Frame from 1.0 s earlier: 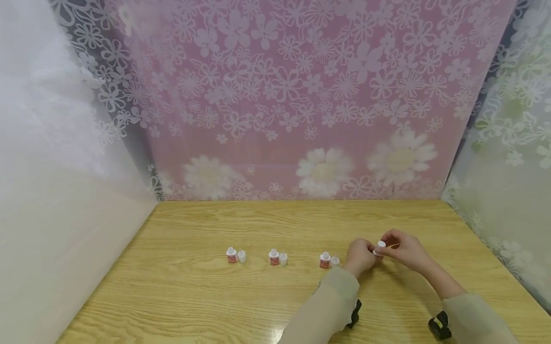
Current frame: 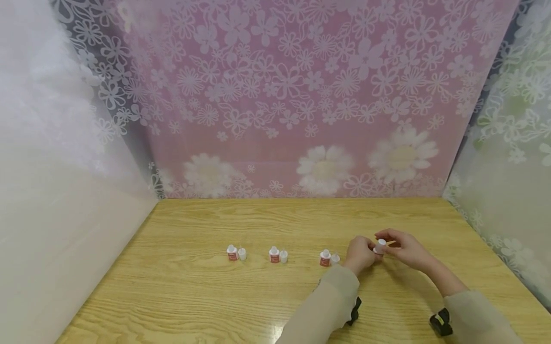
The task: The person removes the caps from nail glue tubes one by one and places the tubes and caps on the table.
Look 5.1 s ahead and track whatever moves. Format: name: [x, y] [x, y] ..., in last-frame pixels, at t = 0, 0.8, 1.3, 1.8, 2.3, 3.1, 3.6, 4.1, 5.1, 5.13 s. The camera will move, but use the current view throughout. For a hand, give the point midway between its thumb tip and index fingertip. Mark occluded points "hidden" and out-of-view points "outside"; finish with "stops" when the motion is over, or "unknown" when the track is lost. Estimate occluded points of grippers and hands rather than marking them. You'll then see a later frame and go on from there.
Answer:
white nail glue cap with brush: [381, 244] [382, 244] [381, 243] [381, 243] [382, 243] [381, 243] [381, 243] [381, 243] [388, 231] [388, 231]
right hand: [382, 240] [382, 242] [382, 242] [383, 243] [381, 243] [381, 241] [382, 244] [382, 242] [390, 229] [390, 229]

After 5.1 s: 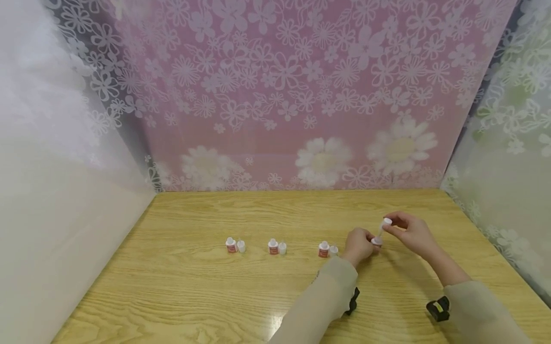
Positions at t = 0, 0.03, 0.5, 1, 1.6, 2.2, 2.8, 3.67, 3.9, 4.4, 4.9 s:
white nail glue cap with brush: [387, 224] [387, 224] [388, 223] [388, 224] [388, 224] [390, 224] [389, 224] [390, 225] [391, 224] [399, 224] [399, 224]
right hand: [388, 221] [389, 221] [389, 221] [390, 222] [389, 222] [391, 221] [391, 222] [392, 221] [393, 221] [403, 223] [406, 228]

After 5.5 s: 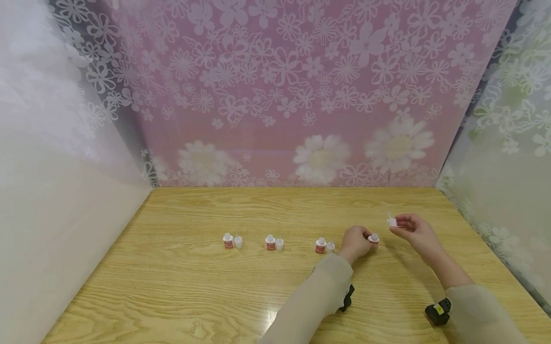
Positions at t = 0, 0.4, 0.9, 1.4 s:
white nail glue cap with brush: [392, 223] [390, 234] [384, 242] [383, 243]
right hand: [397, 221] [391, 234] [386, 243] [385, 244]

